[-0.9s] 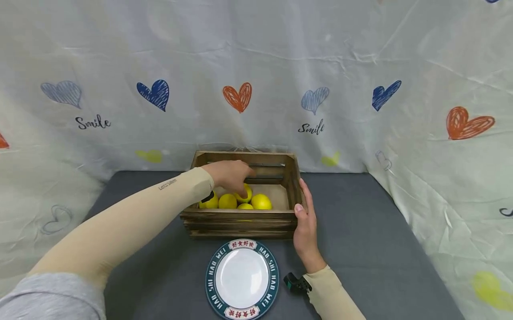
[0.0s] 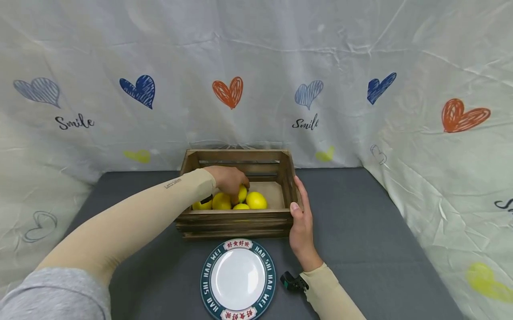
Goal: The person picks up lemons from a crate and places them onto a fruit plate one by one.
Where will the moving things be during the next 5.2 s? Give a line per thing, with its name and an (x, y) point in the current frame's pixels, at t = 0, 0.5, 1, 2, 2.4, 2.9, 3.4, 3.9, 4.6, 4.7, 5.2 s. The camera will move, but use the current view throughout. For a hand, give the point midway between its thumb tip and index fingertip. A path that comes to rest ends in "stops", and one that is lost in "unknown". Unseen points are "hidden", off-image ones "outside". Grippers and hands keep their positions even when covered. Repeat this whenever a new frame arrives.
yellow lemon: (239, 193) (240, 191) (231, 182) (206, 223) (210, 256) (218, 265) stops
left hand: (242, 196) (241, 194) (233, 186) (211, 230) (215, 264) (221, 271) (223, 273) (223, 274) (239, 250) (244, 239) (261, 197)

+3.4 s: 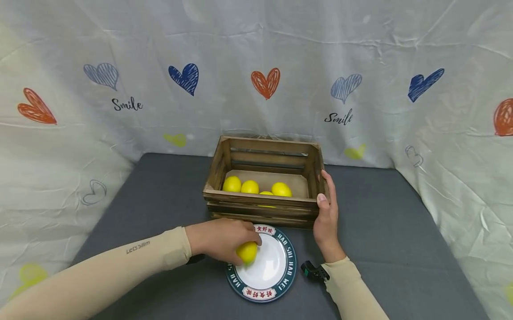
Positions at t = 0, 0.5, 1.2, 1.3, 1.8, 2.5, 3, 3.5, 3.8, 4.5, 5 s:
yellow lemon: (281, 190) (281, 190) (281, 190) (281, 190) (281, 190) (281, 190) (287, 192) (286, 193) (287, 190) (271, 177) (264, 192)
left hand: (249, 255) (249, 255) (267, 233) (273, 224) (290, 186) (289, 190) (289, 196) (287, 198) (288, 194) (273, 183) (267, 198)

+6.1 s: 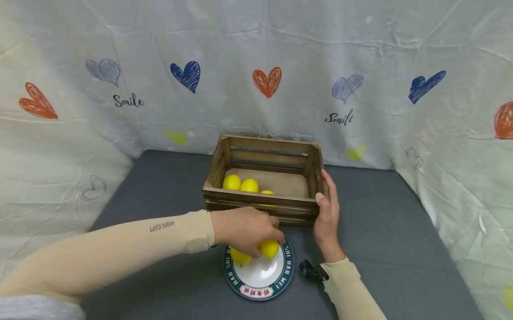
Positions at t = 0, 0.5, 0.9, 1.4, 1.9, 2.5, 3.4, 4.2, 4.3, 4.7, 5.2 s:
yellow lemon: (249, 186) (249, 186) (249, 186) (249, 186) (249, 186) (249, 186) (252, 188) (252, 188) (253, 186) (254, 182) (254, 175)
left hand: (270, 251) (268, 252) (267, 254) (267, 248) (276, 208) (263, 181) (256, 193) (256, 194) (256, 193) (258, 186) (258, 180)

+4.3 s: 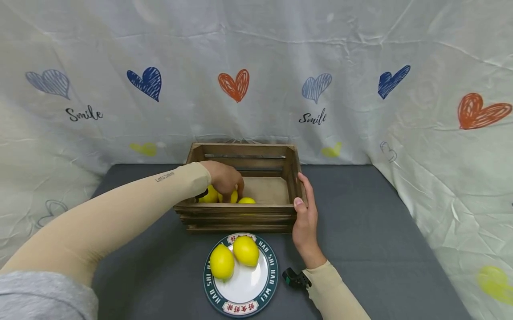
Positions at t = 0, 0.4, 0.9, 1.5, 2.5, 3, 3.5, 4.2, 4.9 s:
yellow lemon: (229, 195) (230, 190) (229, 183) (225, 194) (235, 288) (232, 299) (232, 297) (235, 292) (235, 292)
left hand: (234, 201) (235, 194) (233, 188) (231, 201) (235, 295) (232, 307) (233, 307) (248, 240) (249, 192)

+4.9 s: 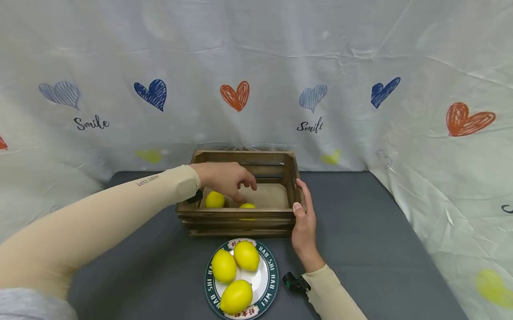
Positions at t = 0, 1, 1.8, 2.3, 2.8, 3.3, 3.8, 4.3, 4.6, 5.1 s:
yellow lemon: (248, 206) (249, 205) (248, 202) (237, 190) (231, 199) (240, 235) (250, 272) (261, 287) (261, 290) (254, 294)
left hand: (249, 196) (250, 208) (247, 205) (238, 196) (233, 205) (242, 243) (249, 277) (260, 291) (259, 295) (251, 300)

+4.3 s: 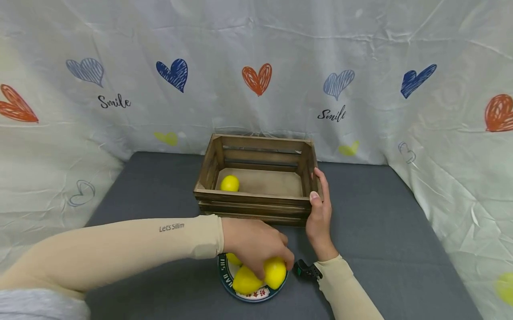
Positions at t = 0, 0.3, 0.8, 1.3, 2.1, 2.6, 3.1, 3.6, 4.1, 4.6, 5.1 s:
yellow lemon: (275, 273) (274, 277) (267, 279) (266, 281) (269, 274) stops
yellow lemon: (229, 184) (229, 184) (229, 184) (229, 184) (229, 184) (229, 184) (229, 184) (229, 185) (230, 185) (244, 179) (246, 172)
left hand: (273, 277) (272, 281) (264, 285) (264, 286) (269, 207) (250, 180) (247, 180) (240, 189) (239, 189) (249, 182) (251, 177)

